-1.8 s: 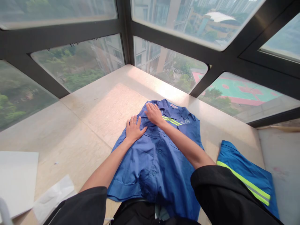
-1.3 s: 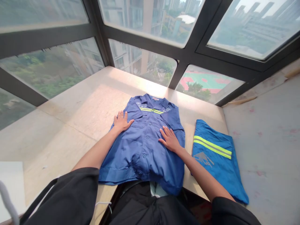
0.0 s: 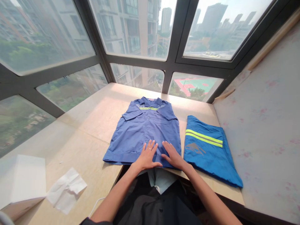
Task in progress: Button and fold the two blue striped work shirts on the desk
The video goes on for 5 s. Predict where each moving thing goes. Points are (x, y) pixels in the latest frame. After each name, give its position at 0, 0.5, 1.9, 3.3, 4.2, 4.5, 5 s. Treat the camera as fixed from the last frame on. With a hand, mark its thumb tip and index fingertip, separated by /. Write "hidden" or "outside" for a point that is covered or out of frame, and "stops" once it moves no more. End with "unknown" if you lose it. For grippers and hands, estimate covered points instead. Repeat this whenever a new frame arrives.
purple-blue striped work shirt: (146, 131) (146, 133) (146, 130) (150, 127) (149, 128) (149, 127) (149, 125)
left hand: (161, 165)/(158, 145) (140, 160)/(145, 156) (108, 145)/(114, 144) (134, 106)/(133, 109) (144, 116)/(142, 111) (134, 113)/(134, 111) (142, 129)/(140, 124)
right hand: (163, 155)/(161, 143) (161, 174)/(160, 152) (183, 142)/(182, 138) (171, 111)/(171, 111) (159, 117)/(160, 112) (163, 117)/(163, 112) (146, 138)/(145, 128)

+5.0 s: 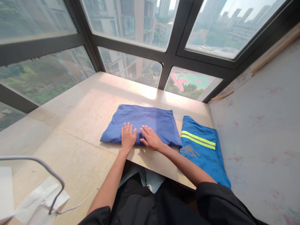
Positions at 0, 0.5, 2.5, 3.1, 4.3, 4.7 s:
purple-blue striped work shirt: (143, 126) (141, 126) (142, 135) (148, 138) (155, 132) (156, 132)
left hand: (135, 130)/(133, 124) (124, 133)/(120, 127) (111, 132)/(110, 130) (137, 150)/(138, 132) (166, 152)/(171, 142) (169, 154)/(175, 146)
right hand: (140, 140)/(139, 129) (160, 143)/(160, 132) (117, 116)/(119, 119) (136, 113)/(137, 111) (163, 119)/(164, 118) (167, 118)/(167, 118)

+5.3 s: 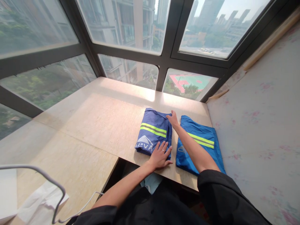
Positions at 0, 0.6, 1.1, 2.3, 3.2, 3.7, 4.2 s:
purple-blue striped work shirt: (154, 133) (154, 133) (155, 134) (156, 136) (156, 139) (155, 135) (157, 136)
left hand: (172, 163)/(172, 147) (163, 158)/(167, 149) (137, 147)/(138, 139) (145, 146)/(141, 146) (145, 152)/(142, 147) (145, 132)/(142, 136) unknown
right hand: (166, 115)/(168, 110) (159, 126)/(162, 120) (159, 126)/(163, 120) (161, 127)/(163, 121) (146, 121)/(149, 114) (158, 121)/(162, 114) (161, 125)/(165, 119)

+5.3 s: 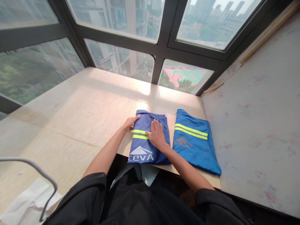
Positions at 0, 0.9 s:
right hand: (147, 132)/(151, 122) (153, 138)/(157, 131)

